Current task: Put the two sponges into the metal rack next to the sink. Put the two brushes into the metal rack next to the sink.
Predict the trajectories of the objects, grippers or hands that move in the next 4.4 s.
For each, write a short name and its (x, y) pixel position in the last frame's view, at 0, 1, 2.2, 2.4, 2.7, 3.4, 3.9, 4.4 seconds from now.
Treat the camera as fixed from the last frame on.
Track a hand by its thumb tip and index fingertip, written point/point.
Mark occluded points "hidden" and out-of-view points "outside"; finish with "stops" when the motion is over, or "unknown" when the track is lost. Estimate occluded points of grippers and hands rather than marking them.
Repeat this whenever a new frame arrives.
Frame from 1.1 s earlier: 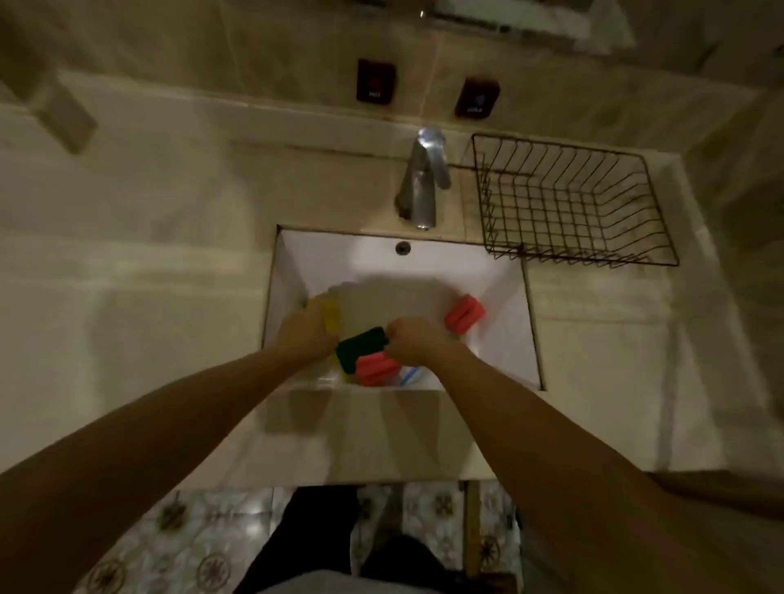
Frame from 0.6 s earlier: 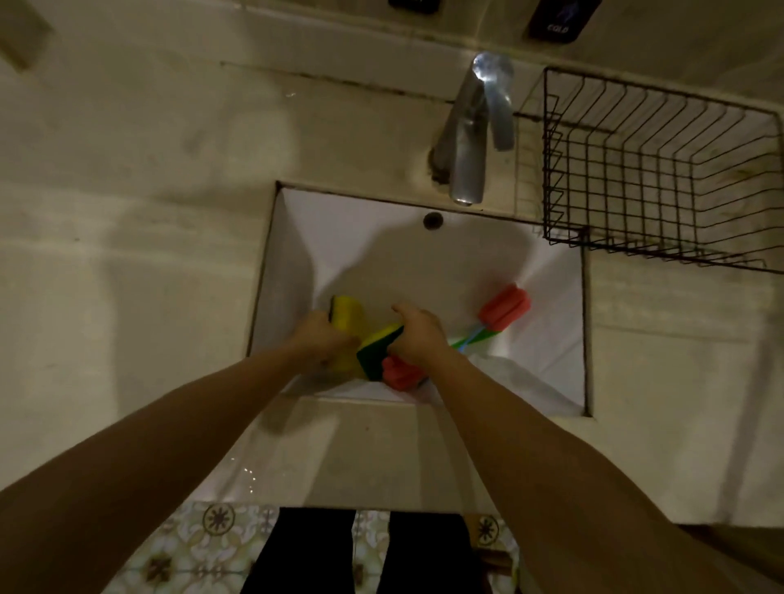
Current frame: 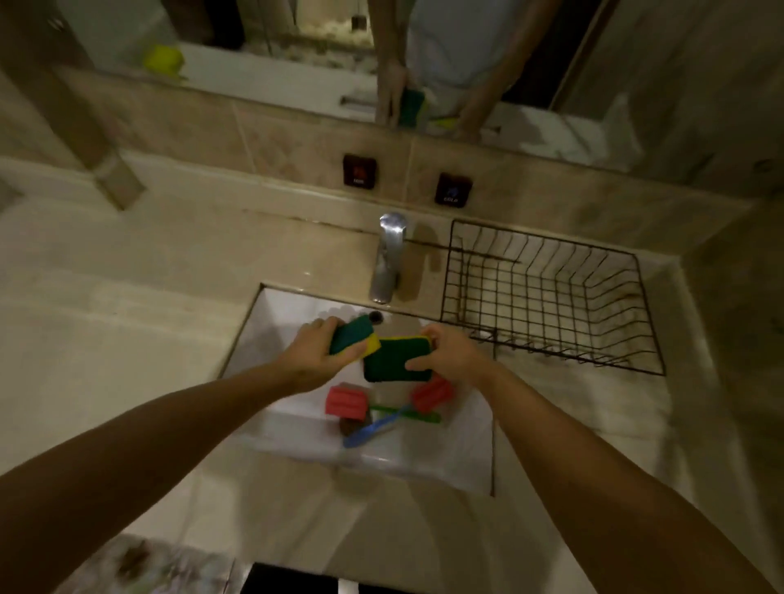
yellow and green sponge: (354, 336) (461, 296) (494, 262) stops
yellow and green sponge: (398, 359) (500, 267) (492, 283) stops
red sponge brush with blue handle: (402, 414) (402, 414) (402, 414) (402, 414) (402, 414) (400, 402) (363, 401) (379, 339)
red sponge brush with green handle: (377, 408) (377, 408) (377, 408) (377, 408) (377, 408) (388, 421) (405, 415) (444, 347)
left hand: (368, 341)/(348, 340) (458, 318)/(453, 269) (454, 284)/(447, 290) (415, 328)/(411, 346) (375, 406)/(373, 415) (375, 414)/(373, 412) (342, 437)/(337, 437) (367, 401)/(362, 405)
right hand: (406, 366)/(412, 345) (513, 276)/(518, 279) (504, 263)/(519, 266) (531, 251)/(530, 255) (444, 376)/(439, 378) (420, 439)/(418, 426) (404, 446)/(423, 469) (456, 403)/(464, 407)

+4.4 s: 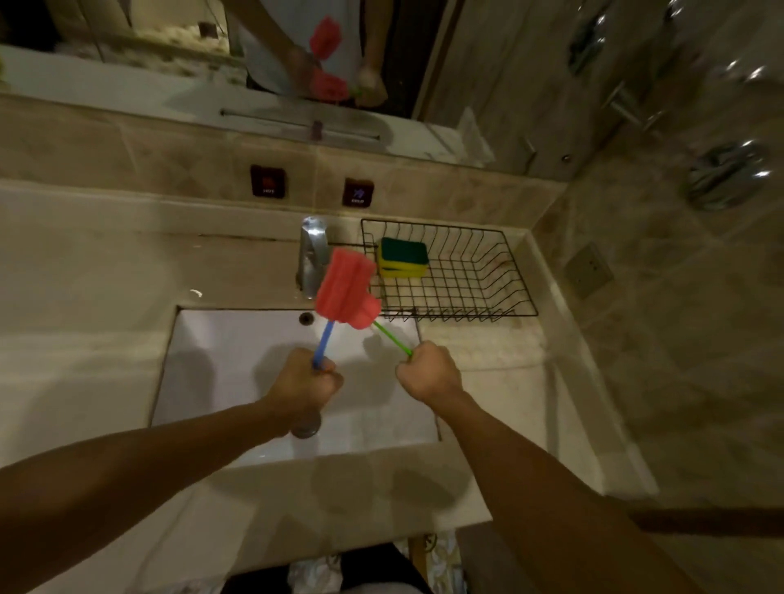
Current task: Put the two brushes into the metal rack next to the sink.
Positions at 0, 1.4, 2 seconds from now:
red sponge brush with blue handle: (330, 326) (382, 326) (412, 284)
red sponge brush with green handle: (380, 327) (422, 289) (425, 272)
left hand: (328, 383)/(328, 384) (403, 366)/(406, 367) (434, 304)/(444, 304)
right hand: (401, 368)/(408, 370) (443, 295)/(447, 286) (422, 293)/(416, 295)

